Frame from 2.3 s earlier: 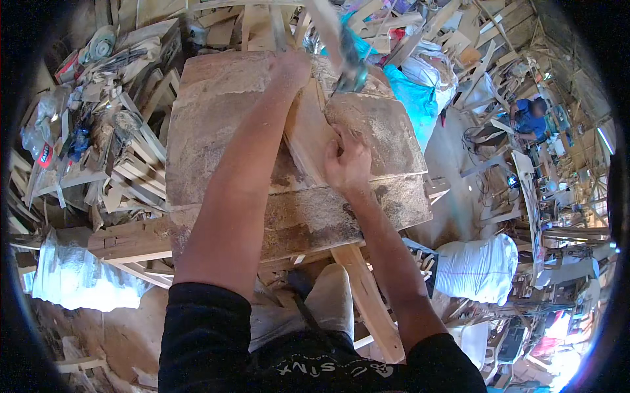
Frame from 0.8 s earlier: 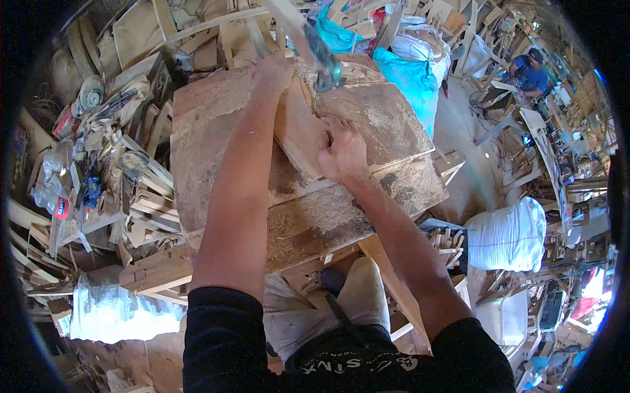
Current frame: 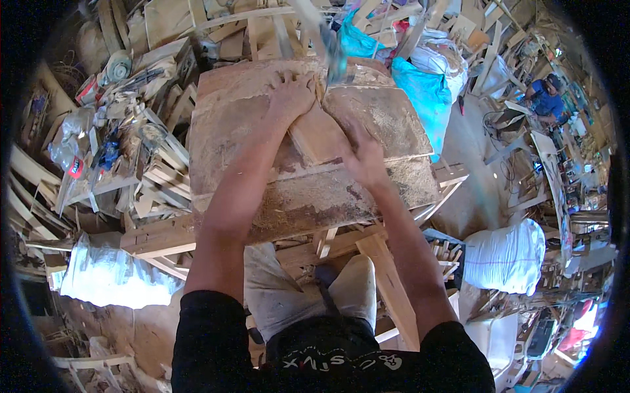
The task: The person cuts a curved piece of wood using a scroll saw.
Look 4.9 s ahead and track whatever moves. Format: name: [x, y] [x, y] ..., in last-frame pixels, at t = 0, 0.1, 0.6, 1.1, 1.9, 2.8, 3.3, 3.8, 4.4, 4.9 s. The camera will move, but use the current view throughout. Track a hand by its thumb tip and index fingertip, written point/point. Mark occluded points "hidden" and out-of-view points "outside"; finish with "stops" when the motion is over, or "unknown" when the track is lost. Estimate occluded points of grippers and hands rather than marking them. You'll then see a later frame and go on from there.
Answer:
curved wooden board: [313, 126] [314, 124] [315, 123] [312, 120] [312, 115] [314, 113] [309, 112] [312, 110] [310, 106] [309, 104]
left hand: [313, 82]/[309, 71] [314, 82]/[310, 72] [325, 82]/[316, 69] [326, 85]/[316, 69] [327, 85]/[319, 67] [330, 86]/[319, 70] [323, 82]/[312, 64] [327, 81]/[317, 67] [325, 80]/[310, 67] [321, 76]/[311, 65]
right hand: [341, 142]/[343, 122] [347, 159]/[349, 137] [351, 153]/[350, 145] [348, 151]/[346, 142] [344, 149]/[345, 142] [343, 144]/[343, 137] [339, 142]/[337, 135] [340, 140]/[340, 133] [336, 139]/[336, 132] [334, 136]/[334, 128]

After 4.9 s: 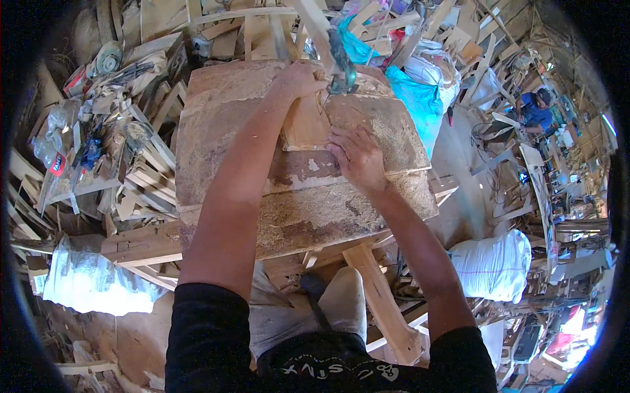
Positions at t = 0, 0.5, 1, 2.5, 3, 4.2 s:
curved wooden board: [306, 110] [310, 108] [307, 105] [307, 103] [300, 93] [303, 90]
left hand: [320, 82]/[310, 69] [327, 87]/[321, 76] [328, 85]/[321, 69] [322, 74]/[316, 63] [304, 108]/[302, 93] [310, 106]/[308, 87]
right hand: [332, 146]/[333, 138] [333, 145]/[335, 139] [330, 143]/[332, 133] [326, 138]/[327, 131] [337, 129]/[336, 124] [315, 86]/[321, 85]

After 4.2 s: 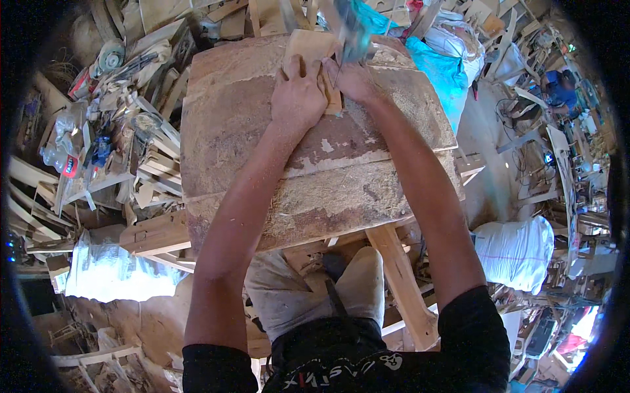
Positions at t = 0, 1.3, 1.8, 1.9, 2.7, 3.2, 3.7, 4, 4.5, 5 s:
curved wooden board: [310, 65] [304, 62] [306, 61] [312, 58] [291, 61] [303, 54] [301, 59] [305, 56] stops
left hand: [319, 81]/[315, 60] [314, 80]/[310, 59] [313, 76]/[308, 57] [319, 75]/[315, 55] [299, 74]/[297, 58] [303, 71]/[303, 53] [308, 70]/[303, 55] [314, 67]/[310, 52] stops
right hand: [324, 59]/[331, 58] [317, 57]/[329, 53] [317, 56]/[327, 53] [322, 55]/[334, 49] [310, 53]/[309, 40] [316, 57]/[318, 46] [311, 60]/[315, 56] [316, 53]/[320, 43] [319, 52]/[321, 52] [317, 50]/[320, 50]

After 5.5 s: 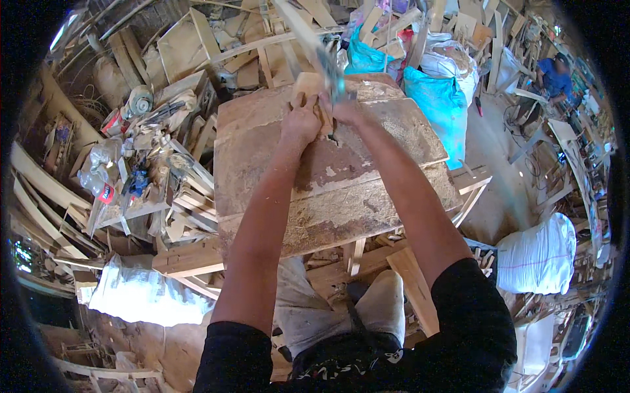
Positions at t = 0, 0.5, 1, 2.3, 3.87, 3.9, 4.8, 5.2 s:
curved wooden board: [309, 98] [306, 107] [311, 105] [289, 213] [340, 206] [343, 204] [351, 178] [355, 176]
thin wooden offcut strip: hidden [355, 127] [431, 165] hidden hidden hidden hidden hidden
left hand: [317, 107]/[314, 94] [306, 114]/[307, 102] [310, 105]/[307, 92] [259, 220]/[252, 199] [295, 142]/[283, 128] [299, 133]/[287, 119] [314, 114]/[298, 105] [317, 115]/[301, 102]
right hand: [323, 95]/[325, 95] [341, 103]/[341, 94] [436, 149]/[433, 134] [400, 247]/[401, 243] [352, 266]/[353, 211] [350, 265]/[350, 210] [346, 241]/[358, 181] [352, 240]/[358, 178]

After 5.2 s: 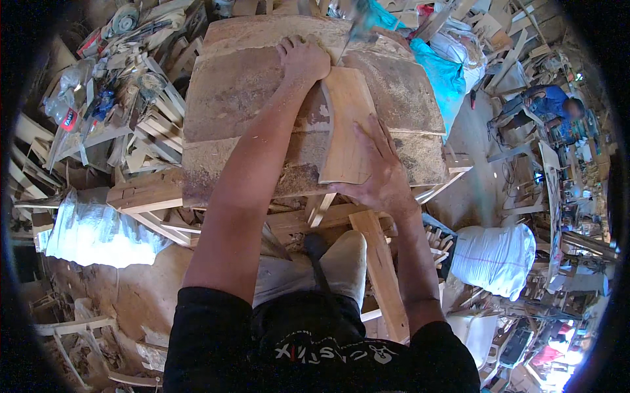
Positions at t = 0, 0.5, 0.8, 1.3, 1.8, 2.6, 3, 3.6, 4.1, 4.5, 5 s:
curved wooden board: [349, 123] [354, 121] [358, 123] [360, 121] [359, 120] [356, 118] [354, 116] [352, 114] stops
right hand: [335, 190]/[357, 124] [343, 187]/[363, 125] [351, 188]/[369, 124] [354, 186]/[371, 121] [354, 183]/[371, 120] [350, 178]/[369, 117] [347, 177]/[366, 115] [345, 175]/[363, 112] [344, 172]/[363, 111] stops

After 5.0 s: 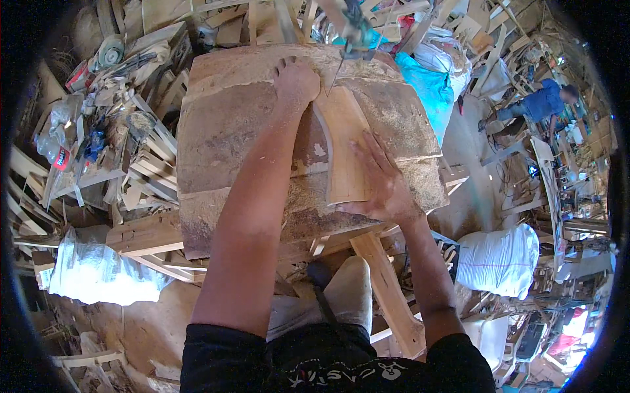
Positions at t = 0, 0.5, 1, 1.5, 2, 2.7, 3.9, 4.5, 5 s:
curved wooden board: [346, 141] [346, 142] [344, 141] [342, 139] [342, 137] [340, 136] [341, 131] [337, 132] [335, 131]
right hand: [342, 208]/[356, 144] [342, 208]/[356, 143] [340, 208]/[354, 142] [338, 206]/[352, 139] [338, 201]/[352, 138] [336, 198]/[348, 137] [329, 196]/[354, 131] [327, 193]/[349, 131] [324, 190]/[347, 128]

